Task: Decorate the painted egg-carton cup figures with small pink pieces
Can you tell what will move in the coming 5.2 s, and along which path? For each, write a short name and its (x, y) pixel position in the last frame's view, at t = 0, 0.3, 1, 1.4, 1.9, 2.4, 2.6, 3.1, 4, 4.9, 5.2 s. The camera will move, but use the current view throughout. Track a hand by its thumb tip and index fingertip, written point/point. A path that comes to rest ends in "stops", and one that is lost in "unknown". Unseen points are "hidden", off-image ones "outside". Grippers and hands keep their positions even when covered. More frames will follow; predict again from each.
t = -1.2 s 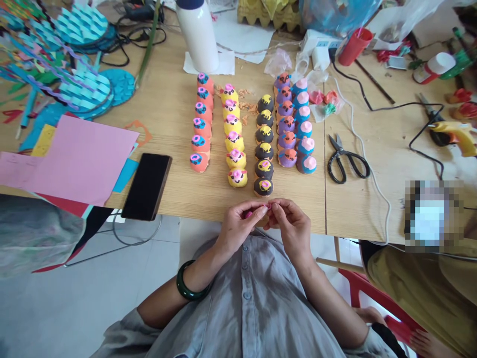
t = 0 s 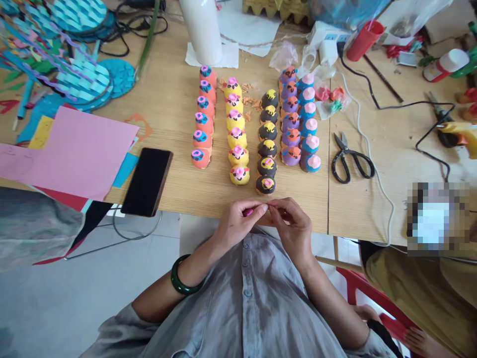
left hand: (268, 205)/(271, 212) (267, 200)/(269, 210) (268, 204)/(270, 208) (270, 204)/(267, 224) (268, 203)/(268, 218) (265, 205)/(266, 218) (267, 207)/(268, 217) (260, 201)/(265, 211) (265, 202)/(266, 205) stops

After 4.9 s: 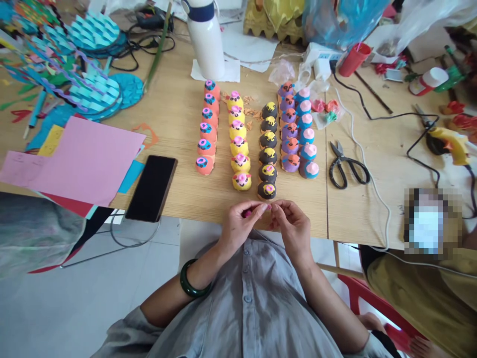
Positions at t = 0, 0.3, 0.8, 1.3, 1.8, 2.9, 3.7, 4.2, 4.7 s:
magenta clay lump: (247, 213) (245, 213) (247, 214) (244, 214) (242, 215) (237, 211) (237, 213) (236, 212) hidden
small pink clay piece: (269, 204) (267, 205) (267, 207) (266, 207) (270, 202) (269, 151) stops
left hand: (267, 205)/(268, 208) (265, 203)/(267, 208) (267, 209)/(268, 210) (263, 207)/(266, 207) (257, 203)/(263, 202) (247, 201)/(253, 199) (247, 201)/(253, 200) (247, 201)/(254, 199) (245, 209)/(249, 188)
right hand: (272, 204)/(271, 207) (268, 206)/(267, 207) (268, 206)/(268, 207) (269, 205)/(268, 210) (270, 200)/(271, 207) (270, 148)/(277, 157) (284, 144)/(279, 150) (280, 162)/(274, 149) (243, 226)/(235, 220)

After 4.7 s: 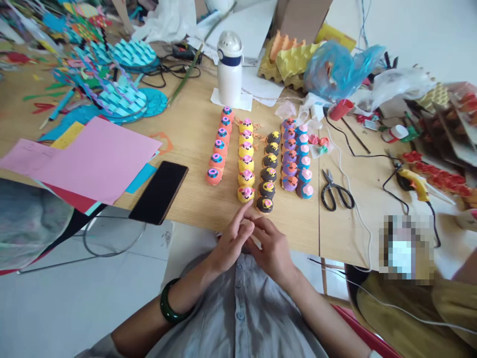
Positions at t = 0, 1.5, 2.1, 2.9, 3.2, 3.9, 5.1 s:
small pink clay piece: hidden hidden hidden hidden hidden (256, 230) (265, 227)
left hand: (251, 219)/(253, 202) (254, 225)/(255, 226) (256, 227)/(255, 224) (257, 230)/(255, 224) (255, 227)/(255, 223) (254, 229)/(255, 228) (252, 225)/(256, 220)
right hand: (246, 235)/(239, 230) (256, 233)/(257, 229) (258, 228)/(258, 227) (257, 234)/(255, 230) (255, 233)/(254, 230) (252, 234)/(251, 233) (269, 224)/(263, 228)

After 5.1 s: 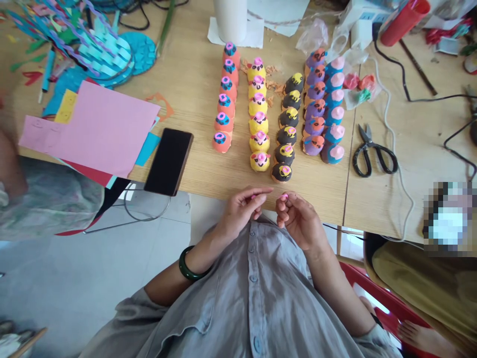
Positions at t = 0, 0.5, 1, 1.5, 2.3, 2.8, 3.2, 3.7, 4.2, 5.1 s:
small pink clay piece: (284, 197) (276, 196) (272, 198) (275, 201) (283, 184) (276, 190) (278, 190) (273, 191) (269, 189) (280, 191)
left hand: (269, 196)/(273, 189) (272, 196)/(276, 194) (271, 196)/(275, 196) (276, 203)/(277, 201) (285, 195)/(288, 195) (282, 197)/(285, 198) (282, 190)/(274, 205) (275, 194)/(283, 186) (273, 191)/(280, 189) (282, 189)/(280, 201)
right hand: (289, 194)/(282, 199) (280, 195)/(274, 202) (276, 198)/(271, 203) (279, 203)/(274, 207) (287, 203)/(284, 178) (288, 202)/(280, 183) (293, 200)/(279, 182) (291, 201)/(278, 195) (295, 198)/(282, 191) (285, 202)/(281, 177)

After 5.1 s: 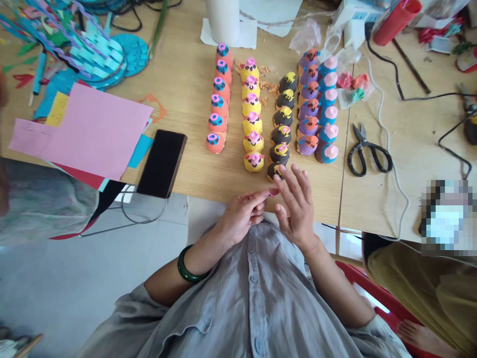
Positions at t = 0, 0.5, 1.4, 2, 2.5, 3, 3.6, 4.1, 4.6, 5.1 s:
magenta clay lump: hidden (255, 204) (256, 199) (253, 197) (251, 195) (248, 196) (249, 197) (250, 197) (252, 201) (252, 202)
left hand: (274, 190)/(273, 202) (274, 198)/(277, 185) (262, 188)/(267, 174) (276, 190)/(281, 188) (276, 188)/(279, 191) (272, 190)/(275, 190) (271, 188)/(273, 192) (273, 190)/(275, 191) (273, 193)/(277, 194) (274, 195)/(277, 200)
right hand: (278, 203)/(274, 177) (277, 193)/(274, 201) (279, 191)/(275, 195) (281, 189)/(274, 195) (281, 187)/(274, 196) (279, 189)/(272, 196) (276, 191)/(272, 196) (282, 189)/(275, 194) (278, 196)/(274, 192) (279, 199)/(269, 193)

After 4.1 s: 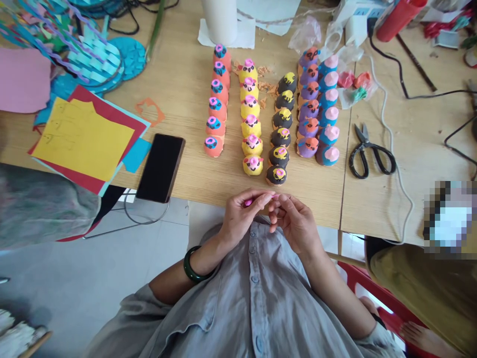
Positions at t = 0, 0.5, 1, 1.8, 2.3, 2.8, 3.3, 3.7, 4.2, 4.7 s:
left hand: (271, 194)/(274, 195) (272, 198)/(276, 198) (273, 200)/(276, 205) (271, 194)/(277, 198) (267, 195)/(274, 191) (269, 195)/(274, 197) (272, 195)/(273, 197) (273, 197)/(273, 199) (274, 196)/(274, 195) (268, 192)/(271, 185)
right hand: (281, 194)/(274, 198) (277, 201)/(273, 196) (278, 204)/(268, 197) (278, 198)/(273, 203) (278, 196)/(277, 202) (275, 195)/(273, 201) (275, 194)/(273, 201) (277, 195)/(273, 201) (276, 195)/(275, 199) (273, 196)/(274, 200)

